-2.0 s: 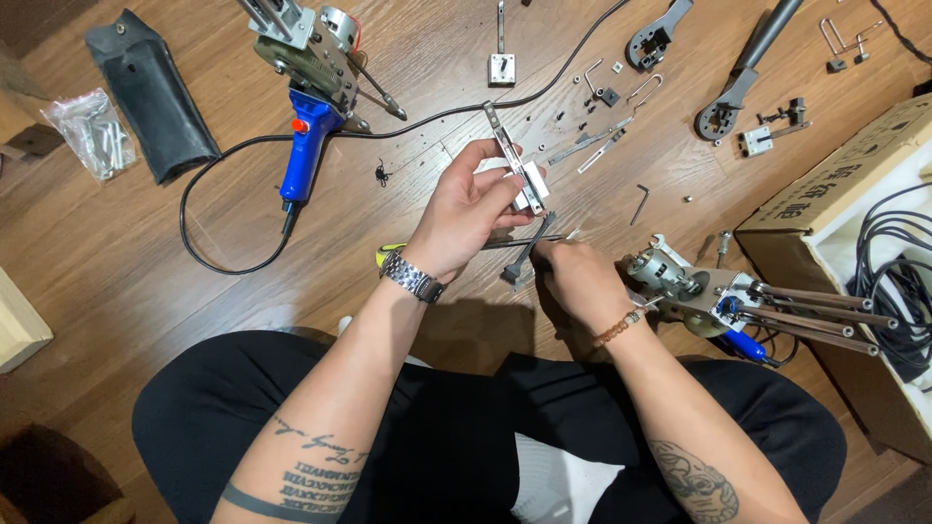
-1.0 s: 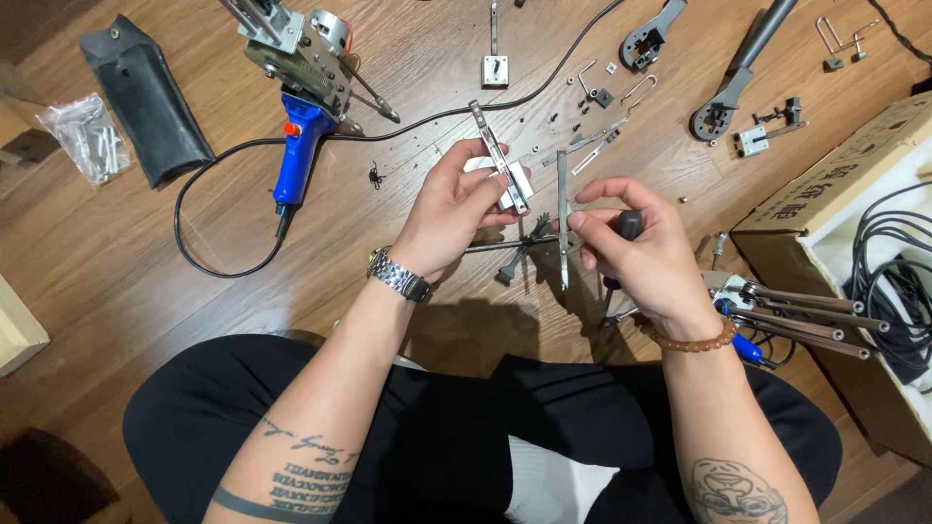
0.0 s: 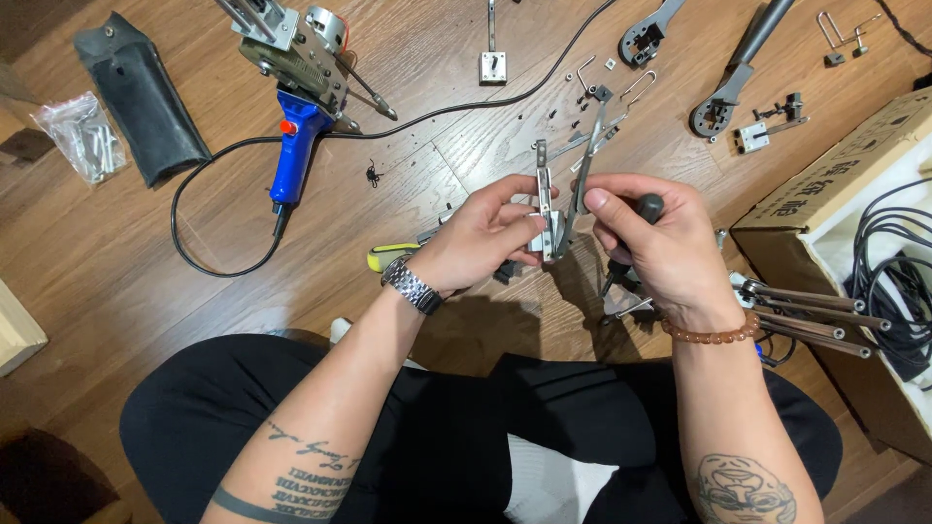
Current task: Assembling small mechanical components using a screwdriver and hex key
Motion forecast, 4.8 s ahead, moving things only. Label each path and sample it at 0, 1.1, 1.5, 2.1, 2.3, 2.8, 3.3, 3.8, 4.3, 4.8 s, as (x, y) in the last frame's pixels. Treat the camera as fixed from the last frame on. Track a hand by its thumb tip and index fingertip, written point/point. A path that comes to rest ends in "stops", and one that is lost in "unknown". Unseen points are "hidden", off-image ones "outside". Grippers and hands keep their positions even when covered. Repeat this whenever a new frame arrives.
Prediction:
metal slider block with rail: (546, 223) (551, 231) (550, 232) (550, 233) (551, 233) (548, 225) (518, 173) (529, 179) stops
slim metal scissor blade: (584, 178) (561, 187) (576, 173) (566, 176) (567, 176) (581, 179) (572, 208) (554, 223) stops
black-handled screwdriver: (631, 237) (617, 235) (629, 231) (620, 232) (620, 232) (632, 230) (603, 256) (576, 264) stops
left hand: (543, 224)/(555, 193) (544, 228)/(560, 201) (548, 232)/(563, 204) (549, 231)/(564, 203) (548, 234)/(564, 202) (547, 228)/(564, 196) (509, 174)/(508, 147) (518, 180)/(516, 153) stops
right hand: (594, 196)/(587, 186) (570, 201)/(572, 191) (583, 192)/(588, 178) (575, 201)/(579, 188) (575, 201)/(579, 188) (590, 195)/(594, 177) (576, 219)/(569, 202) (550, 217)/(549, 226) stops

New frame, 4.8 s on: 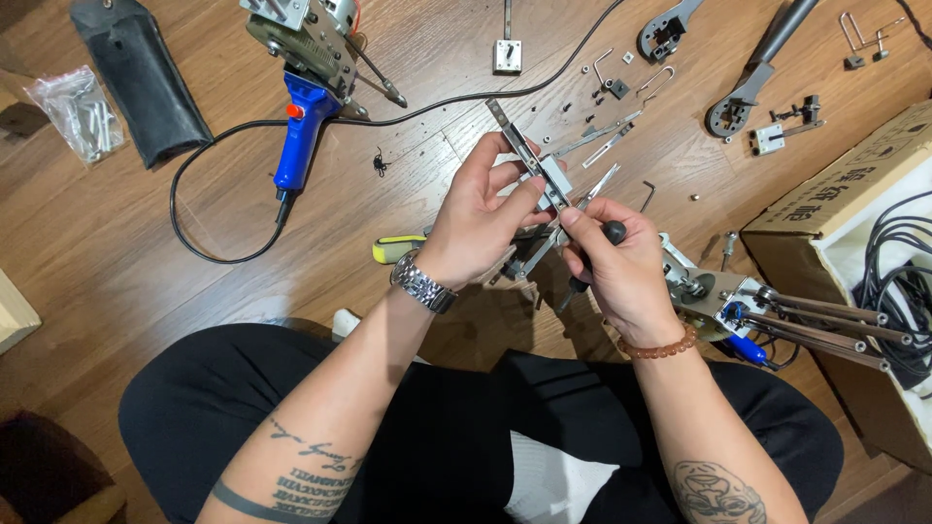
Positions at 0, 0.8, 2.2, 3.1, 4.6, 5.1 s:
metal slider block with rail: (546, 176) (566, 238) (571, 249) (571, 244) stops
slim metal scissor blade: (568, 221) (617, 193) (587, 203) (609, 187) (597, 183) (599, 188)
black-handled screwdriver: (590, 263) (659, 230) (631, 241) (653, 228) (638, 233) (643, 232)
left hand: (540, 182)/(538, 148) (565, 240)/(583, 211) (572, 261)/(588, 221) (572, 256)/(586, 217) (561, 257)/(586, 217) (566, 246)/(585, 212)
right hand: (564, 214)/(563, 220) (624, 186)/(612, 190) (591, 198)/(580, 202) (618, 182)/(626, 158) (601, 192)/(605, 168) (605, 190)/(609, 178)

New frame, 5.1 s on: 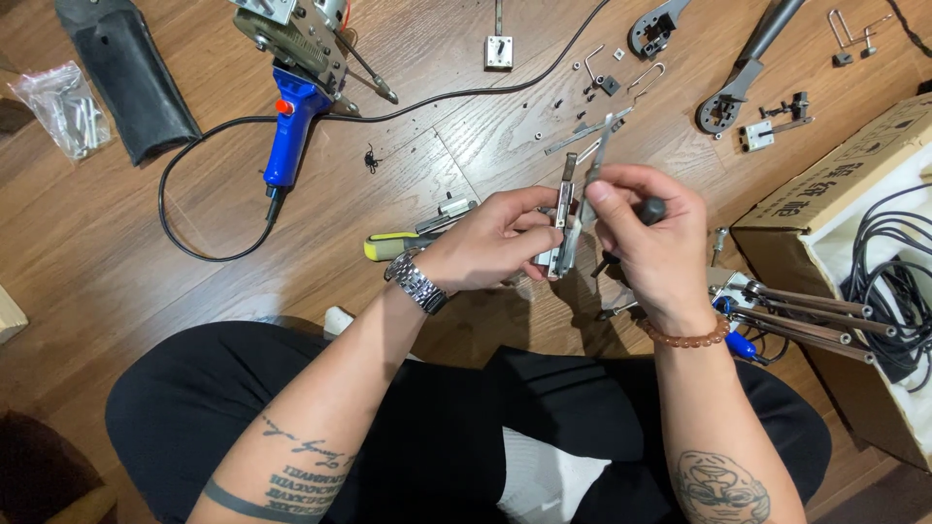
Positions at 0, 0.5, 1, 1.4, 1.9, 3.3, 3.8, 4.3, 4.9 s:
slim metal scissor blade: (590, 185) (565, 200) (562, 199) (564, 197) (566, 194) (559, 198) stops
right hand: (595, 187)/(600, 174) (572, 199)/(581, 193) (573, 198)/(580, 191) (575, 194)/(582, 187) (576, 193)/(585, 185) (569, 194)/(579, 186) stops

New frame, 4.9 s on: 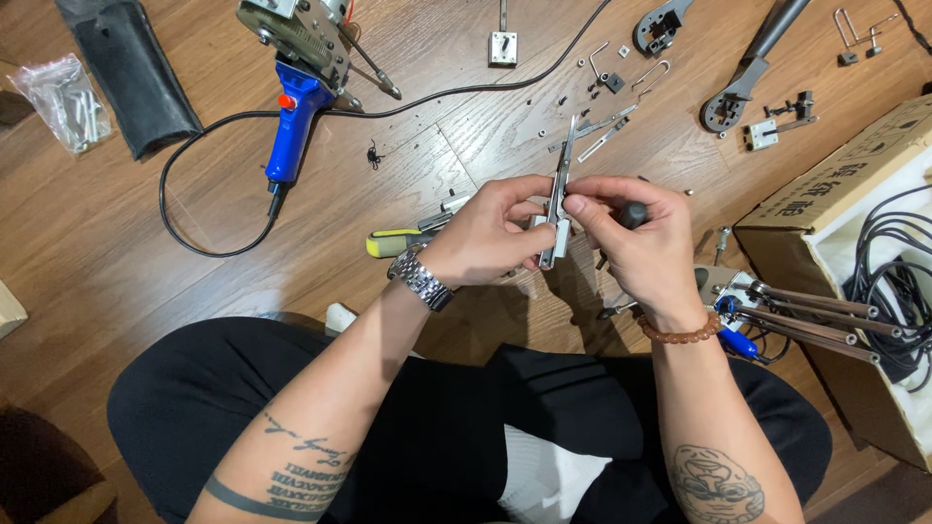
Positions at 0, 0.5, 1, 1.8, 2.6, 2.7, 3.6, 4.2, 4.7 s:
metal slider block with rail: (552, 231) (550, 224) (515, 177) (515, 172) (527, 174) (526, 174) (513, 180) stops
slim metal scissor blade: (558, 191) (553, 180) (498, 135) (494, 132) (507, 131) (507, 131) (494, 141) stops
black-handled screwdriver: (623, 227) (621, 225) (607, 221) (586, 232) (574, 264) (574, 264) (615, 220) (582, 225) (576, 225)
left hand: (550, 234)/(572, 195) (546, 226)/(565, 189) (507, 180)/(516, 134) (510, 177)/(516, 137) (522, 181)/(530, 131) (522, 185)/(530, 134) (510, 178)/(515, 147) (514, 181)/(518, 152) (518, 183)/(520, 153)
right hand: (569, 197)/(577, 181) (571, 195)/(573, 183) (584, 224)/(583, 218) (552, 235)/(554, 223) (533, 211)/(530, 220) (533, 209)/(530, 220) (640, 223)/(669, 204) (604, 233)/(627, 224) (576, 234)/(593, 217)

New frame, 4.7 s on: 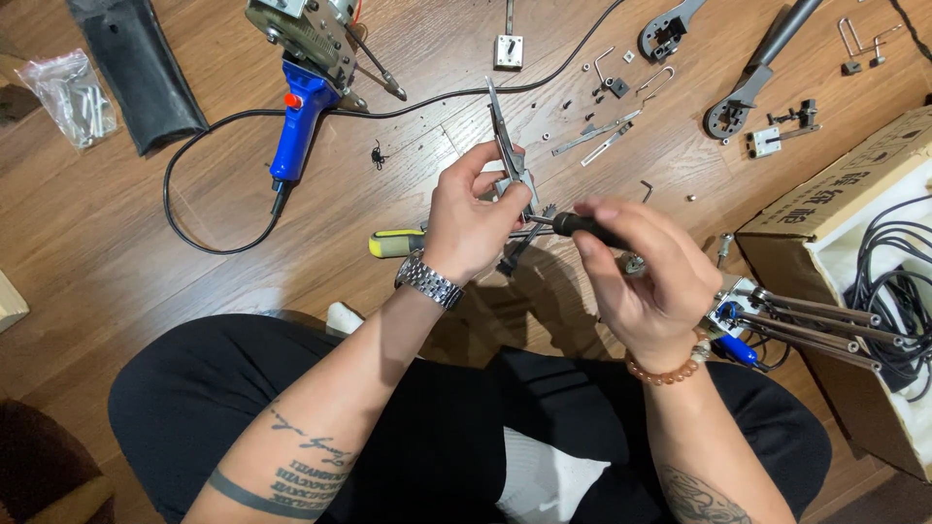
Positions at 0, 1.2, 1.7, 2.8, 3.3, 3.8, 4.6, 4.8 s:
right hand: (583, 236)/(600, 220) (579, 241)/(597, 213) (587, 242)/(591, 195) (579, 235)/(609, 195) (599, 243)/(597, 191) (573, 243)/(596, 209) (602, 242)/(596, 196) (579, 248)/(597, 209)

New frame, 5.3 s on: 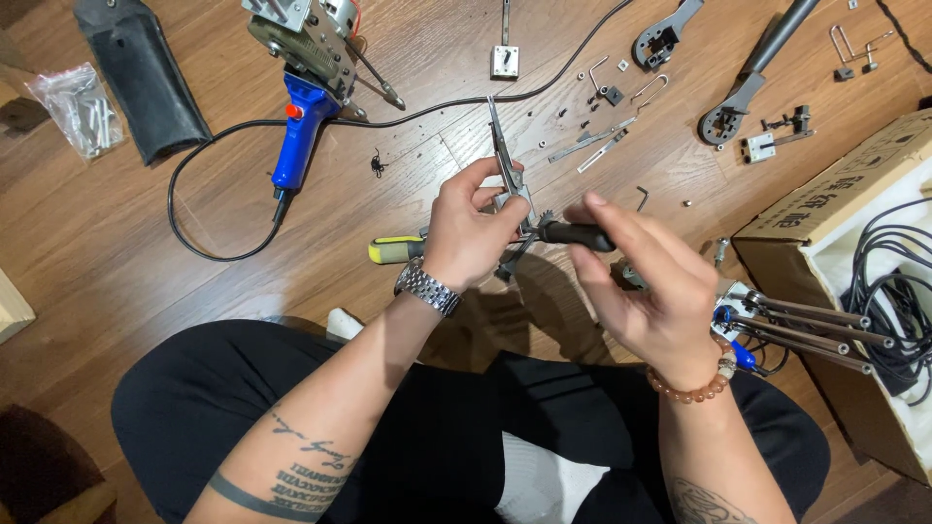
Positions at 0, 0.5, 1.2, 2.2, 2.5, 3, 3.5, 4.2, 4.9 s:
metal slider block with rail: (520, 195) (521, 195) (520, 197) (531, 164) (535, 164) (532, 165) (525, 159) stops
slim metal scissor blade: (504, 159) (506, 159) (504, 160) (507, 125) (516, 129) (530, 136) (522, 128) (524, 136) (528, 142)
black-handled screwdriver: (569, 234) (572, 237) (570, 242) (625, 233) (605, 248) (586, 242) (577, 243) stops
left hand: (519, 201)/(525, 169) (520, 202)/(527, 170) (519, 203)/(526, 171) (524, 168)/(527, 135) (528, 173)/(538, 140) (530, 176)/(545, 147) (521, 171)/(537, 139) (517, 171)/(528, 143) (518, 178)/(527, 148)
right hand: (572, 255)/(592, 208) (582, 252)/(590, 215) (573, 254)/(581, 219) (620, 248)/(614, 205) (599, 264)/(591, 218) (585, 264)/(585, 212) (572, 254)/(572, 216) (567, 248)/(563, 219) (578, 239)/(561, 229)

